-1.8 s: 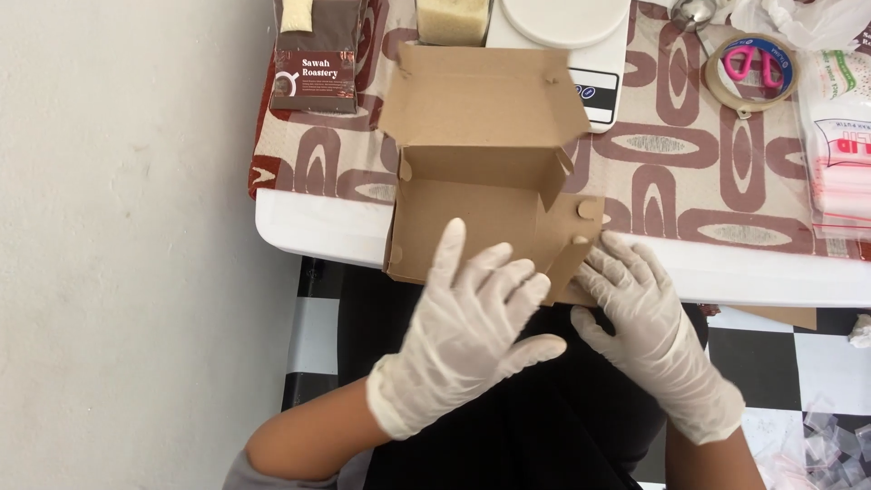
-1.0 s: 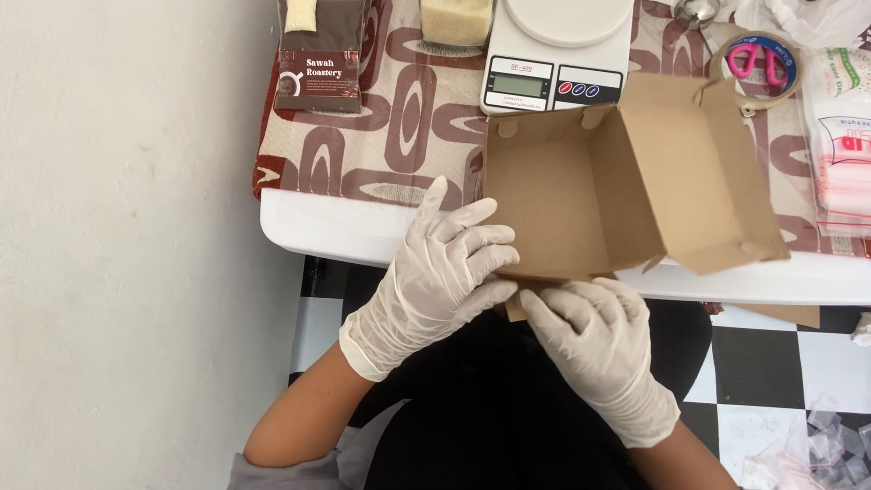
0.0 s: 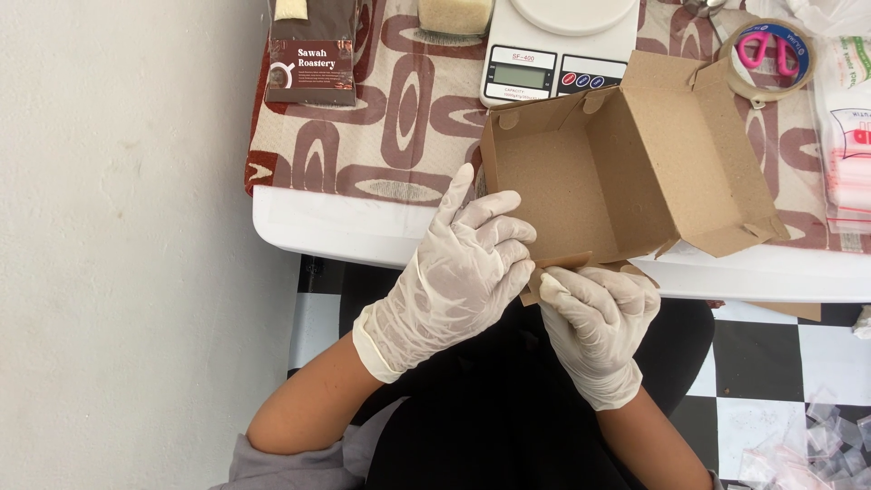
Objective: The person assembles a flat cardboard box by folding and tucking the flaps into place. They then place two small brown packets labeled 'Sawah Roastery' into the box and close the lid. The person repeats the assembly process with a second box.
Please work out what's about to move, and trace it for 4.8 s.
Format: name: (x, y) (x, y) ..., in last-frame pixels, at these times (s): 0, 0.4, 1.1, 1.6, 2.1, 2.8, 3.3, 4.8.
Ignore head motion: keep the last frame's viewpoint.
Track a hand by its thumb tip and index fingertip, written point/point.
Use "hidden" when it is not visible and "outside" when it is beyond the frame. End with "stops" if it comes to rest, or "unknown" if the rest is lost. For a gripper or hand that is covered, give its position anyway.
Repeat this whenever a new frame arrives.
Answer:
brown cardboard box with hinged lid: (623, 166) (624, 164) (625, 166) (622, 168) (635, 171) (622, 177) (615, 177) (595, 192)
left hand: (531, 268)/(518, 274) (530, 259)/(527, 257) (528, 283)/(510, 263) (539, 282)/(517, 261) (609, 257)/(594, 229) (632, 244)/(605, 246) (612, 256)/(590, 259) (556, 255)/(533, 187)
right hand: (549, 266)/(548, 283) (548, 265)/(547, 283) (536, 276)/(554, 254) (537, 265)/(540, 263) (701, 287)/(712, 262) (644, 262)/(636, 273) (622, 269)/(620, 286) (638, 284)/(635, 248)

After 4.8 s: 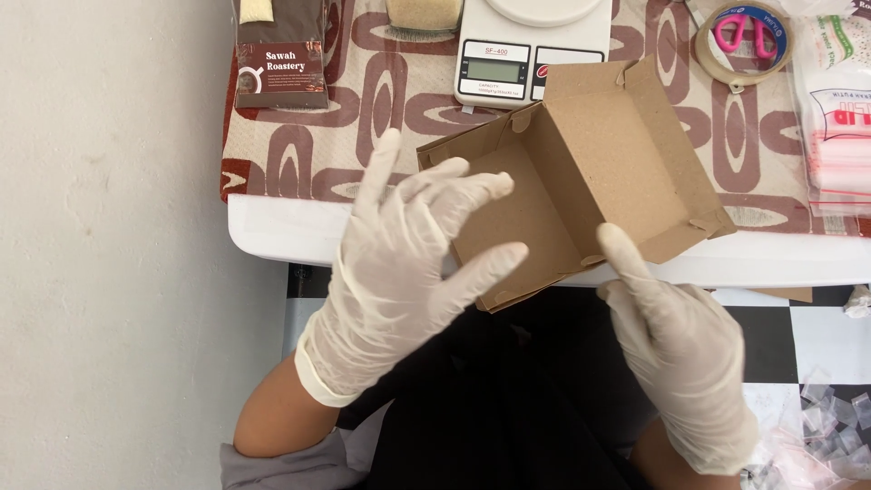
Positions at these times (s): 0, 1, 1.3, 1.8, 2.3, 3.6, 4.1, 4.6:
brown cardboard box with hinged lid: (574, 184) (581, 168) (600, 166) (607, 170) (606, 169) (605, 160) (601, 187) (535, 273)
left hand: (527, 253)/(505, 184) (410, 246)/(408, 176) (466, 274)/(473, 233) (489, 260)/(485, 250) (491, 268)/(491, 275) (521, 271)/(500, 260) (396, 188)/(385, 133) (445, 351)/(461, 336)
right hand: (621, 276)/(616, 239) (657, 121)/(628, 121) (508, 274)/(511, 250) (518, 260)/(515, 274) (520, 269)/(519, 288) (516, 262)/(511, 248) (576, 311)/(552, 319) (756, 334)/(700, 330)

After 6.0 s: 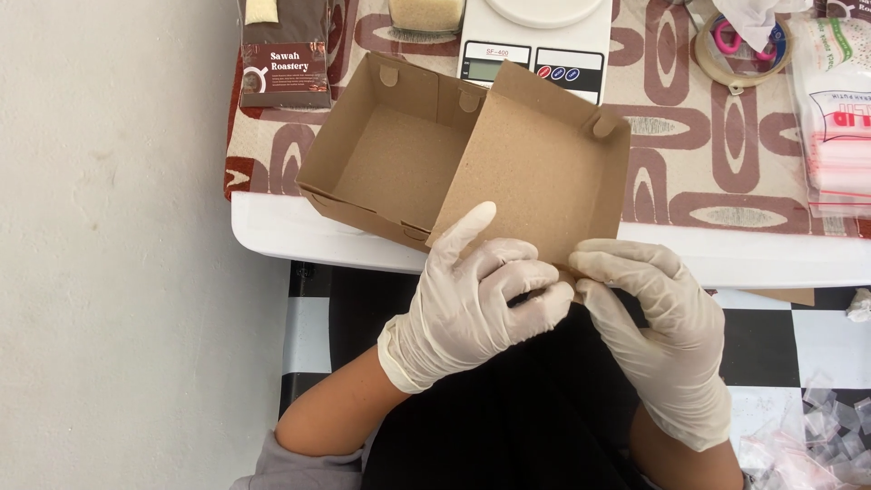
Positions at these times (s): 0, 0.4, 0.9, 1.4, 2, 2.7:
brown cardboard box with hinged lid: (465, 163) (461, 162) (466, 158) (484, 149) (471, 151) (557, 155)
left hand: (556, 280)/(563, 289) (542, 275)/(565, 288) (559, 271)/(569, 276) (570, 254)/(562, 245) (585, 260)/(558, 233) (400, 111)/(417, 70)
right hand: (587, 278)/(589, 260) (586, 264)/(577, 256) (588, 271)/(582, 257) (574, 289)/(571, 258) (583, 274)/(585, 239) (741, 73)/(699, 59)

